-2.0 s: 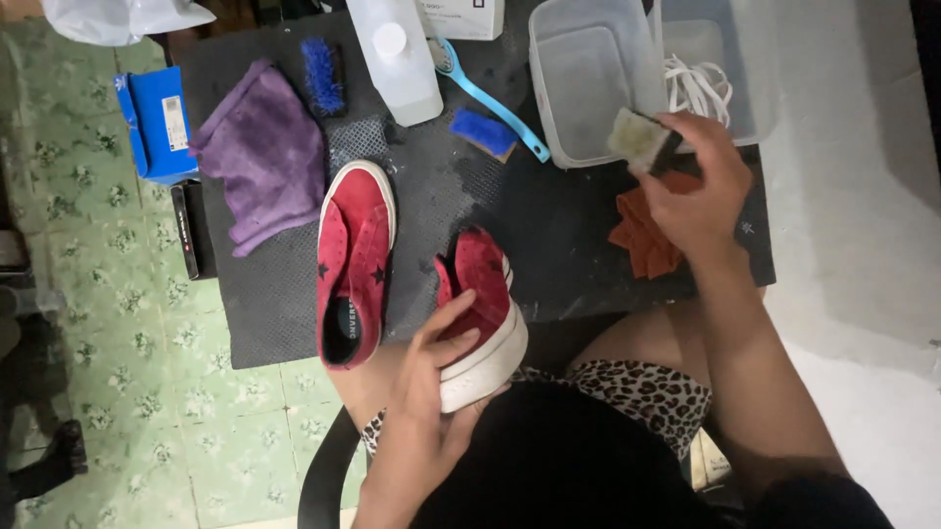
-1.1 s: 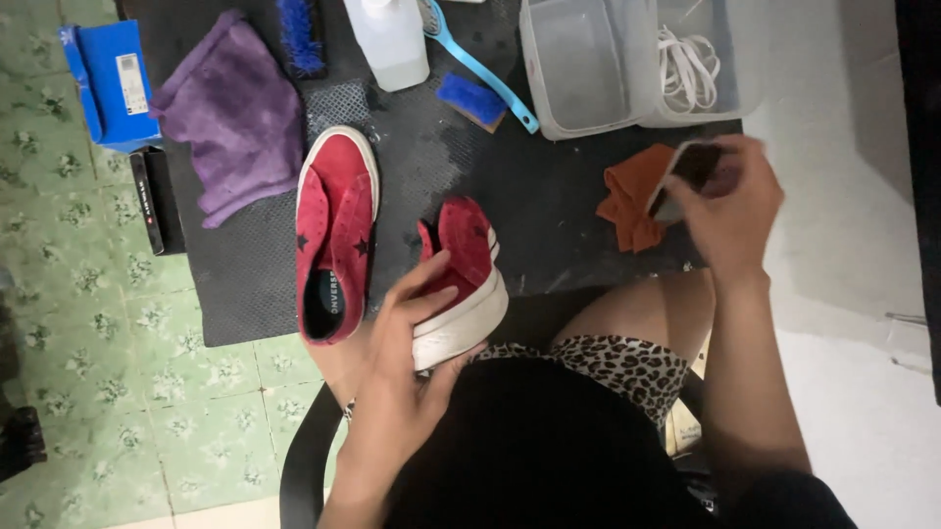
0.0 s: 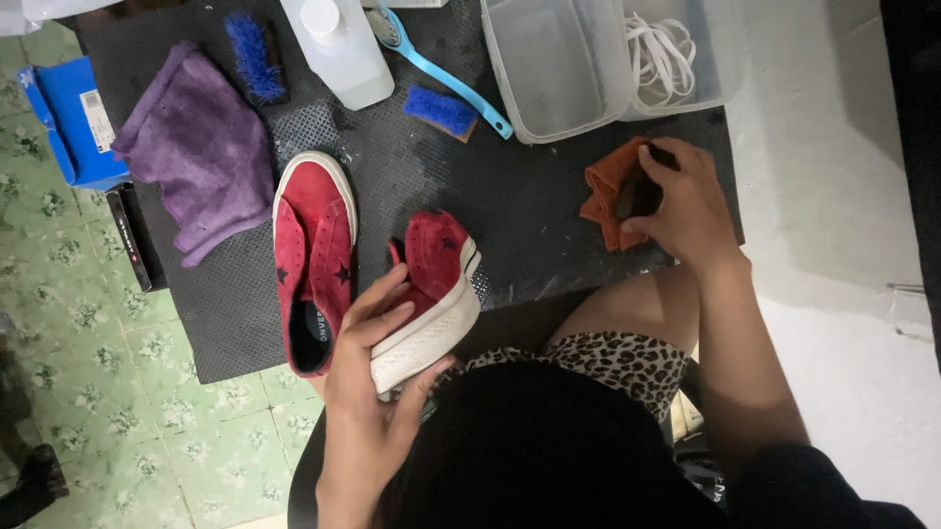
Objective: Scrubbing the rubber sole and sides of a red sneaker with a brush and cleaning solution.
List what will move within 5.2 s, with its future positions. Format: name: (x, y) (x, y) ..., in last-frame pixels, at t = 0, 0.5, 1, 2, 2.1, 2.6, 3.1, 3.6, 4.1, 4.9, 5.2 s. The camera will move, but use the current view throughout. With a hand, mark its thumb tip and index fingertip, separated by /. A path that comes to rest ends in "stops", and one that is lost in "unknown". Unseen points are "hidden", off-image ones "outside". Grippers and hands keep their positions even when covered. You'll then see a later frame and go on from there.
red sneaker with white sole: (429, 301) (430, 310) (438, 308) (453, 310) (451, 311) (442, 304) (425, 315) (413, 309) (416, 313) (424, 319) (422, 328)
dark scrub brush with white bristles: (644, 184) (708, 157) (632, 45) (587, 42) (576, 93) (449, 365) (462, 337) (489, 290) (496, 285) (513, 215) (701, 26)
left hand: (449, 358)/(408, 310) (448, 363)/(406, 321) (459, 367)/(423, 321) (474, 373)/(440, 321) (471, 369)/(437, 317) (428, 361)/(432, 321) (441, 372)/(415, 348) (427, 363)/(381, 333) (436, 364)/(394, 322) (443, 364)/(400, 332) (442, 375)/(400, 346)
right hand: (626, 228)/(641, 147) (673, 194)/(717, 97) (620, 49)/(634, 5) (550, 79)/(596, 35) (543, 130)/(581, 74) (430, 398)/(396, 378) (447, 345)/(429, 312) (506, 299)/(483, 260) (493, 300)/(482, 248) (519, 223)/(535, 153) (662, 50)/(735, 42)

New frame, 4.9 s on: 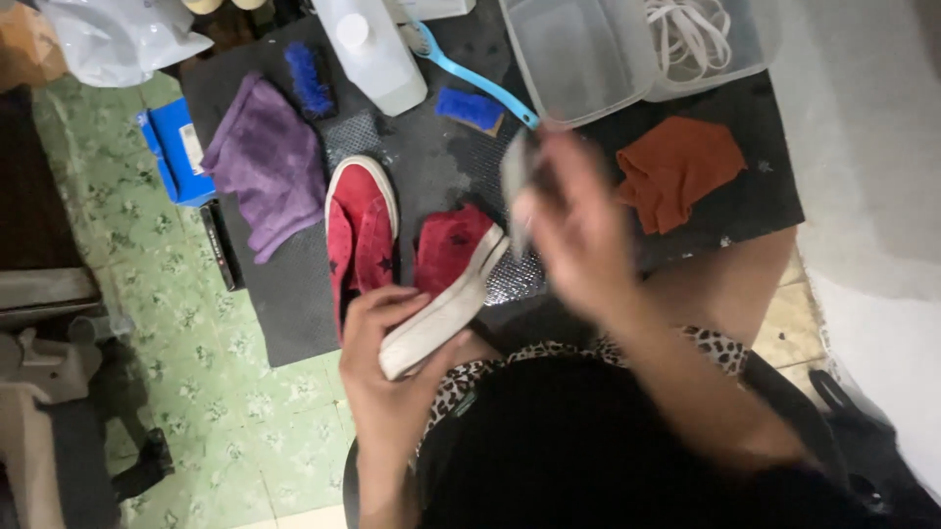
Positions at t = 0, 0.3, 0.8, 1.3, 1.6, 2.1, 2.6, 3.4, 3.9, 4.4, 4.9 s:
red sneaker with white sole: (445, 289) (443, 297) (438, 292) (437, 292) (432, 290) (429, 289) (413, 282) (435, 294) (437, 289) (432, 286) (442, 291)
dark scrub brush with white bristles: (525, 188) outside (658, 23) (671, 80) (652, 143) (486, 287) (476, 287) (493, 282) (499, 273) stops
left hand: (465, 333)/(423, 300) (464, 343)/(422, 313) (462, 339)/(418, 303) (457, 345)/(413, 311) (441, 341)/(400, 310) (433, 335)/(391, 306) (422, 318)/(375, 293) (452, 340)/(409, 311) (462, 336)/(418, 307) (447, 337)/(402, 308) (459, 342)/(422, 316)
right hand: (529, 195)/(544, 128) (662, 14)/outside (642, 58)/(708, 5) (666, 90)/(724, 63) (680, 127)/(666, 107) (484, 282)/(475, 249) (488, 280)/(460, 245) (482, 304)/(480, 236) (487, 304)/(485, 237) (485, 300)/(489, 243) (489, 295)/(486, 239)

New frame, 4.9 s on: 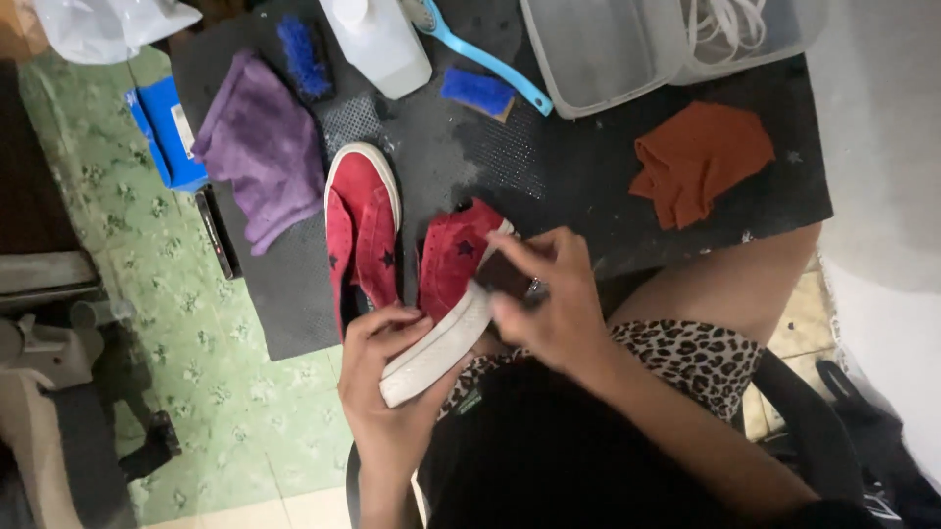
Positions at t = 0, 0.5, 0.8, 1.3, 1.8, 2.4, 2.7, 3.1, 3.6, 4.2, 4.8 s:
red sneaker with white sole: (447, 297) (443, 292) (426, 291) (433, 287) (431, 290) (431, 285) (442, 287) (435, 289) (435, 293) (433, 286) (425, 294)
dark scrub brush with white bristles: (509, 276) (509, 280) (625, 192) (581, 211) (637, 184) (708, 151) (689, 153) (694, 147) hidden hidden hidden
orange cloth: (701, 160) (701, 160) (701, 160) (701, 160) (701, 160) (701, 160) (701, 160) (705, 168) (685, 139) (683, 138) (677, 155)
left hand: (465, 351)/(425, 325) (461, 347)/(412, 317) (416, 347)/(372, 314) (436, 339)/(382, 313) (439, 338)/(385, 315) (433, 332)/(385, 307) (448, 333)/(399, 308) (440, 337)/(391, 313) (446, 351)/(396, 323) (443, 342)/(393, 312) (437, 343)/(386, 314)
right hand: (496, 298)/(494, 236) (493, 315)/(496, 241) (676, 187)/(605, 162) (636, 203)/(577, 178) unknown

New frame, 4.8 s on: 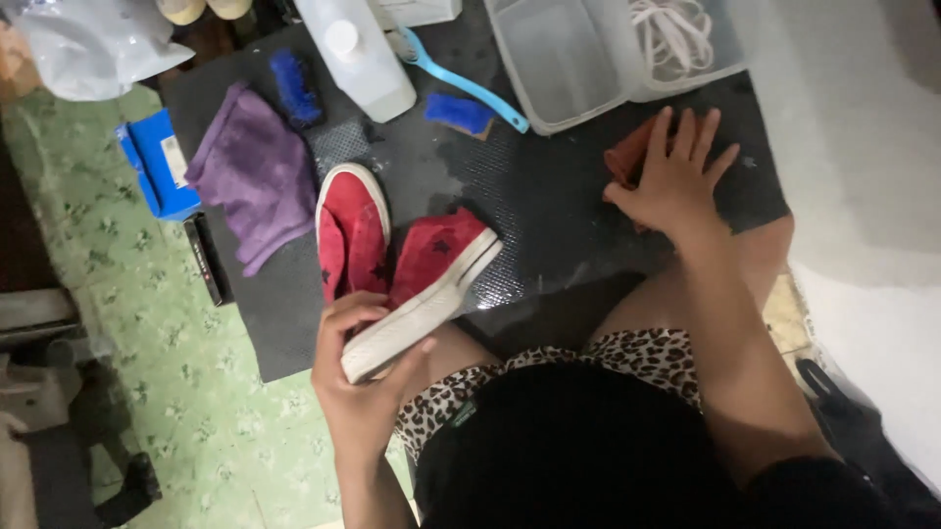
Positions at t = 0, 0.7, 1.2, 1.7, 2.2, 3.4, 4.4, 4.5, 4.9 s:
red sneaker with white sole: (422, 294) (420, 295) (435, 286) (445, 286) (449, 278) (417, 264) (453, 276) (451, 276) (444, 280)
dark scrub brush with white bristles: hidden (735, 147) (532, 254) (469, 326) (471, 302) (542, 235) (481, 159) (477, 167) (465, 190)
left hand: (435, 341)/(386, 314) (425, 342)/(378, 315) (447, 331)/(389, 296) (452, 333)/(421, 306) (456, 324)/(423, 302) (356, 305)/(312, 265) (516, 320)/(463, 285) (517, 314)/(472, 281) (465, 295)/(467, 288)
right hand: (608, 186)/(668, 109) (807, 136)/(715, 115) (546, 234)/(509, 228) (467, 359)/(438, 302) (466, 332)/(437, 276) (539, 274)/(541, 185) (455, 222)/(475, 133) (452, 228)/(474, 135) (460, 245)/(463, 158)

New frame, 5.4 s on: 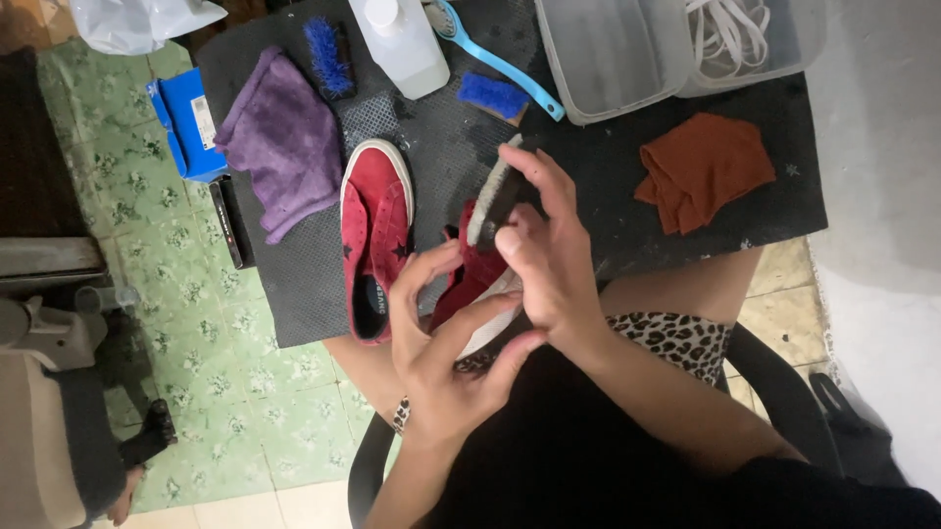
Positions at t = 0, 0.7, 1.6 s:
left hand: (539, 328)/(510, 294) (562, 352)/(534, 316) (360, 359)/(434, 311)
right hand: (508, 227)/(503, 156) (541, 199)/(518, 137) (496, 228)/(495, 151)

